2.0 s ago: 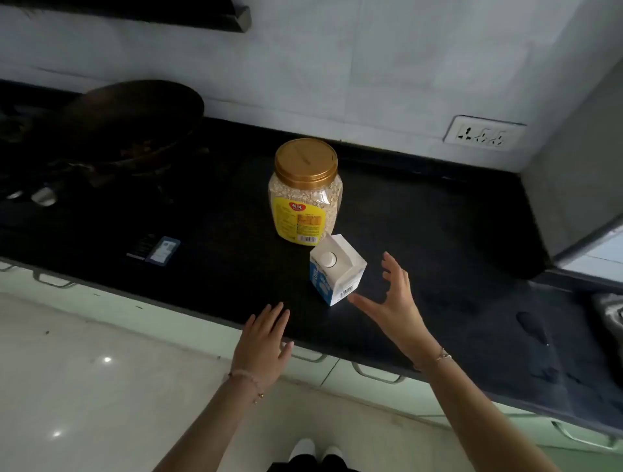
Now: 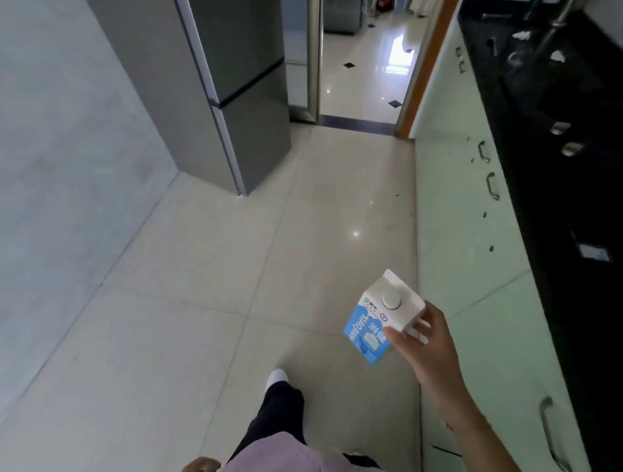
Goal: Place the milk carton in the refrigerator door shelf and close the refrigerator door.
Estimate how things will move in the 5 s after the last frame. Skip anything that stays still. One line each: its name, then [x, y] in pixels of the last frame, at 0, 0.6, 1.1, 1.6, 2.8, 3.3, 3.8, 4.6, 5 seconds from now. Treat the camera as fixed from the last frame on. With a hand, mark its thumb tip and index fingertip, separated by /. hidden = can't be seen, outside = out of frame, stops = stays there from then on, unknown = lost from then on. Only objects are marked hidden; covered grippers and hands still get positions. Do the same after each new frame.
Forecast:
blue and white milk carton: [382, 317] [281, 180] [255, 92] [238, 47] outside outside outside outside outside
gray upper refrigerator door: [238, 44] [238, 44] [238, 44] [238, 44] outside outside outside outside outside
left hand: [165, 455]/[168, 460] [209, 280]/[214, 280] [191, 253]/[193, 256] [189, 71]/[194, 68] outside outside outside outside outside
right hand: [388, 332]/[407, 303] [282, 188]/[301, 166] [257, 95]/[268, 81] [240, 53]/[250, 38] [242, 0]/outside outside outside outside outside

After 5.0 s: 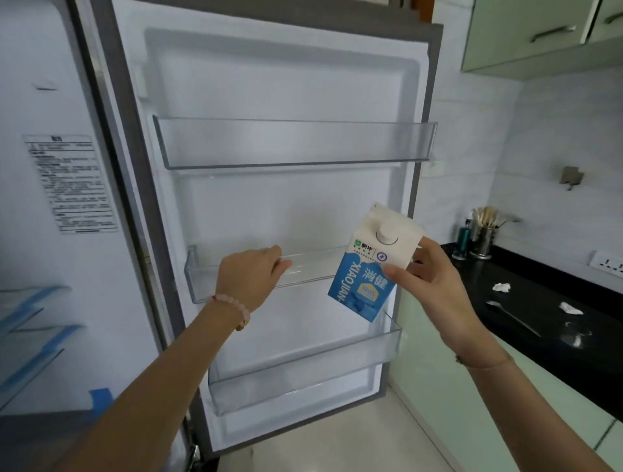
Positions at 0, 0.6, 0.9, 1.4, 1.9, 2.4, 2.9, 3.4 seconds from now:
blue and white milk carton: [374, 264] [340, 37] [317, 53] [308, 70] [306, 104] stops
gray upper refrigerator door: [287, 219] [282, 220] [286, 220] [287, 219] [288, 218] [285, 221] [284, 231] [311, 251]
left hand: [288, 260]/[269, 271] [290, 248]/[274, 266] [290, 250]/[274, 266] [291, 243]/[274, 265] [290, 244]/[273, 267] [297, 253]/[291, 263] [309, 258]/[286, 271] [356, 360]/[322, 320]
right hand: [383, 268]/[398, 235] [353, 34]/[347, 40] [324, 48]/[324, 36] [316, 72]/[309, 47] [313, 96]/[305, 85] [461, 127]/[458, 116] [451, 188]/[418, 198] [528, 256]/[456, 255]

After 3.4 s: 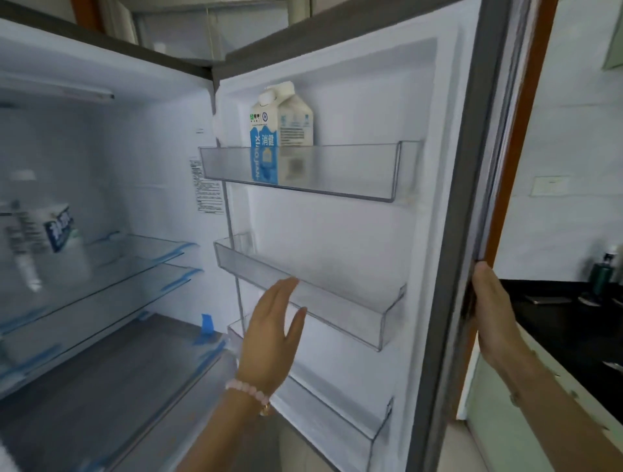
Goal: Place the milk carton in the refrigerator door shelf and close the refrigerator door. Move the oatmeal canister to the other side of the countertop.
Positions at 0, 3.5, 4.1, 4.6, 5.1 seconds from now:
left hand: [304, 307]/[296, 280] outside unknown

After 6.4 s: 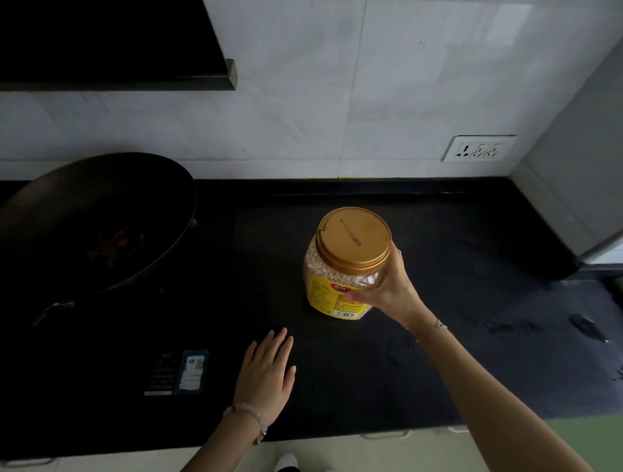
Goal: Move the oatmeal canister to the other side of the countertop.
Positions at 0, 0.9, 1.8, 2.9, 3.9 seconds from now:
oatmeal canister with gold lid: [348, 265] [349, 277] [262, 370] outside outside
left hand: [291, 392]/[288, 358] [294, 378]/[287, 351] outside outside outside
right hand: [345, 296]/[372, 234] [343, 301]/[377, 239] [258, 426]/[262, 311] outside outside

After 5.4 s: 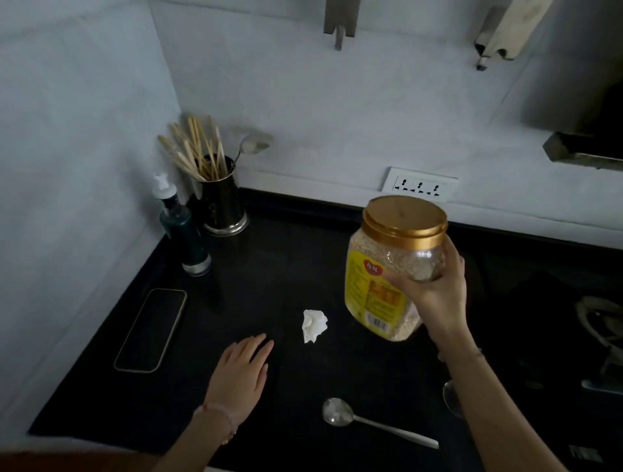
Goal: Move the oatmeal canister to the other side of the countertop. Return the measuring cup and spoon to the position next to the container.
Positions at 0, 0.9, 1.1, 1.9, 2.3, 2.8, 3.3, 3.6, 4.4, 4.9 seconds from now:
oatmeal canister with gold lid: [393, 269] [313, 207] [298, 195] stops
small clear measuring cup: [454, 398] [454, 398] [454, 398] [454, 398] [454, 398] [469, 398] [472, 388] [468, 375] [451, 358] [378, 265]
long metal spoon: [378, 424] [378, 424] [378, 424] [378, 424] [378, 424] [378, 424] [378, 424] [378, 424] [367, 396] [291, 350]
left hand: [267, 360]/[273, 358] [269, 350]/[280, 340] [268, 350]/[279, 338] [263, 362]/[272, 337] [266, 350]/[271, 327] [271, 351]/[273, 327] [339, 418]/[346, 418] [367, 447]/[369, 443] [357, 386]/[360, 386] [288, 331]/[293, 325]
right hand: [382, 274]/[432, 229] [309, 220]/[334, 184] [294, 207]/[315, 170] [359, 269]/[359, 259] [409, 412]/[405, 402] [483, 426]/[480, 422] [486, 418]/[472, 417] [482, 406]/[470, 406] [466, 385]/[452, 386] [387, 285]/[377, 285]

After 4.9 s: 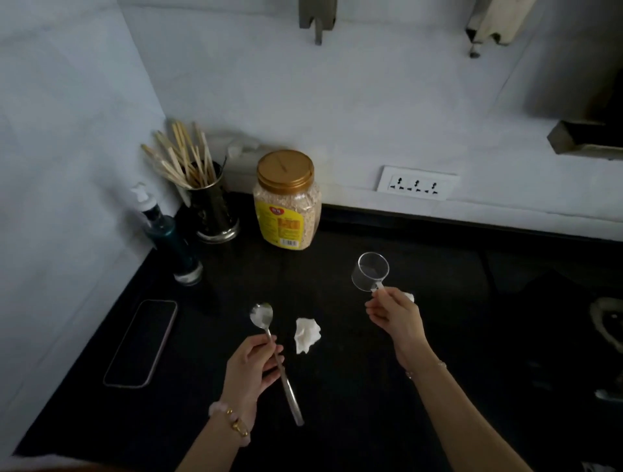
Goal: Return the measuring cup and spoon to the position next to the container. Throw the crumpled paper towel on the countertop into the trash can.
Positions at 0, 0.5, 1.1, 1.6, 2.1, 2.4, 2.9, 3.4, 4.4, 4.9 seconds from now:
small clear measuring cup: [370, 272] [347, 240] [340, 225] stops
long metal spoon: [278, 363] [254, 333] [250, 329] [236, 275] [177, 121] [193, 151] [210, 165] [213, 170] hidden hidden
crumpled white paper towel: [307, 335] [307, 335] [307, 335] [307, 335] [307, 335] [307, 335] [307, 335] [307, 335] [309, 333] [300, 319]
smaller crumpled white paper towel: [409, 297] [409, 297] [409, 297] [409, 297] [409, 297] [409, 297] [409, 297] [409, 297] [395, 302] [419, 304]
left hand: [275, 344]/[281, 338] [255, 318]/[257, 307] [252, 314]/[253, 305] [236, 258]/[240, 254] [179, 114]/[179, 114] [196, 155]/[200, 163] [216, 176]/[210, 183] [215, 169]/[209, 168] [311, 347]/[311, 318] [303, 326]/[305, 323]
right hand: [380, 292]/[370, 293] [353, 253]/[345, 253] [348, 244]/[348, 240] [328, 312]/[328, 289] [326, 315]/[324, 290] [328, 315]/[323, 295] [327, 319]/[323, 298] [327, 325]/[322, 308] [393, 310]/[395, 293] [424, 305]/[422, 301]

